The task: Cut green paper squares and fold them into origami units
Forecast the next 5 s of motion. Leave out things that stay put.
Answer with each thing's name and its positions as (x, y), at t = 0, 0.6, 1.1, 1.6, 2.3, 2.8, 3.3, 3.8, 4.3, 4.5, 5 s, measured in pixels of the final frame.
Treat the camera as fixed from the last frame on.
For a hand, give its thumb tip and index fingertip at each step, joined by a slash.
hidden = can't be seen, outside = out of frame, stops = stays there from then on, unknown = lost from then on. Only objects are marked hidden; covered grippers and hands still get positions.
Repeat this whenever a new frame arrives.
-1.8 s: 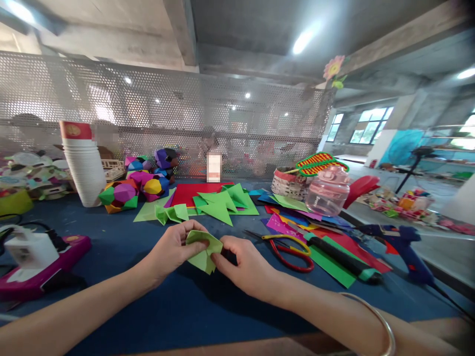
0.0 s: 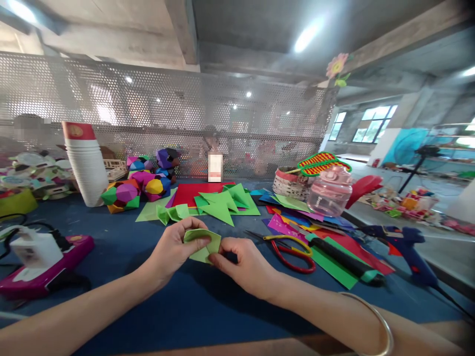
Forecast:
light green origami unit: (203, 244) (204, 245) (205, 243) (207, 243) (205, 244) (203, 242) (203, 250) (209, 252) (213, 251) (216, 255) (215, 250)
left hand: (213, 239)/(206, 234) (212, 235)/(208, 230) (212, 233)/(206, 239) (212, 233)/(206, 238) (213, 236)/(207, 240) (211, 233)/(210, 235) (217, 244)/(210, 251) (217, 253)/(218, 256) (205, 259)/(213, 260) (208, 260)/(210, 264) (207, 254)/(208, 259)
right hand: (211, 257)/(218, 268) (211, 257)/(221, 269) (212, 257)/(221, 268) (213, 255)/(223, 266) (212, 258)/(220, 269) (227, 242)/(222, 236) (216, 256)/(214, 259) (215, 250)/(219, 259) (220, 255)/(220, 262) (219, 257)/(229, 266) (220, 253)/(226, 262)

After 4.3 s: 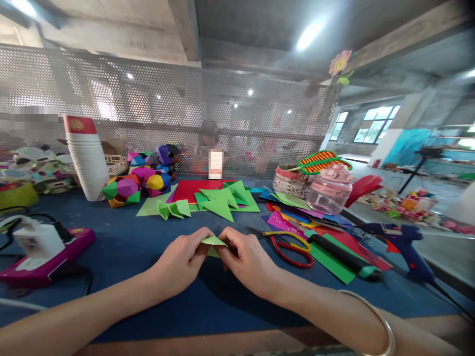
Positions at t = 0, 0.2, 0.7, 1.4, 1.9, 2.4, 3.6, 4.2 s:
light green origami unit: (213, 244) (216, 249) (216, 245) (210, 241) (213, 235) (214, 232) (199, 225) (165, 202)
left hand: (205, 252)/(213, 253) (208, 253)/(210, 257) (207, 247)/(208, 253) (208, 242)/(200, 256) (206, 237)/(203, 256) (207, 236)/(194, 257) (216, 242)/(196, 270) (208, 239)/(190, 264)
right hand: (220, 248)/(220, 255) (219, 251)/(229, 259) (220, 246)/(226, 256) (215, 249)/(231, 265) (218, 240)/(229, 260) (217, 237)/(232, 256) (222, 220)/(222, 230) (186, 206)/(190, 202)

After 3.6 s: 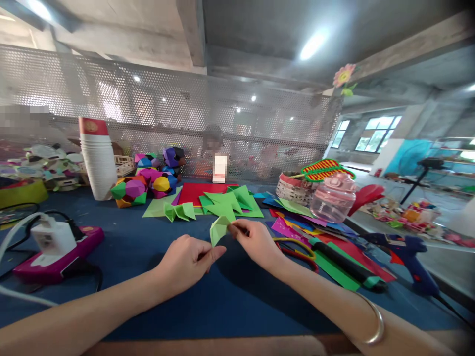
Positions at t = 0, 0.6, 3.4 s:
light green origami unit: (219, 229) (177, 205) (182, 218)
left hand: (224, 246)/(203, 273) (215, 243)/(197, 266) (244, 273)/(252, 237)
right hand: (228, 224)/(227, 234) (192, 209)/(195, 205) unknown

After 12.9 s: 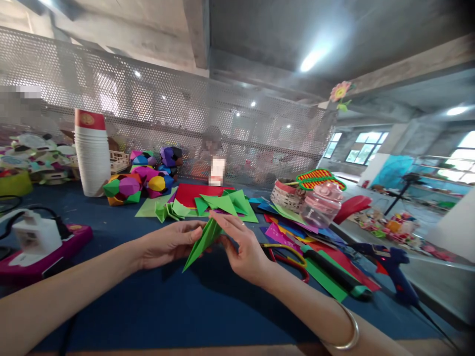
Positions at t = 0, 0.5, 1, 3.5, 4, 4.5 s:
bright green folded paper triangle: (203, 242) (206, 241) (212, 263) (214, 273) (214, 275) (213, 271)
left hand: (208, 231)/(217, 231) (201, 243)/(212, 225) (210, 263)/(213, 241) unknown
right hand: (223, 237)/(208, 216) (223, 244)/(221, 248) (219, 255)/(214, 254) (216, 257)/(225, 268) stops

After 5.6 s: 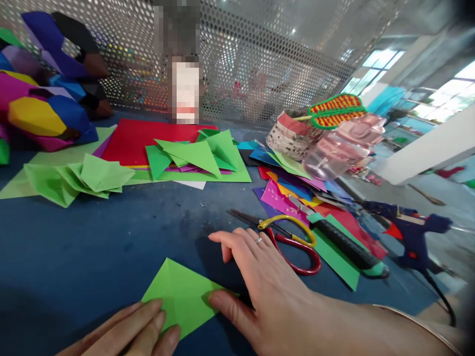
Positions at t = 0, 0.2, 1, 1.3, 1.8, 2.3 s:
bright green folded paper triangle: (178, 297) (180, 294) (171, 291) (170, 297) (161, 315) (157, 324)
right hand: (212, 295)/(210, 243) (213, 294)/(210, 243) outside/(171, 347) outside/(174, 345) outside/(172, 353) outside/(168, 346)

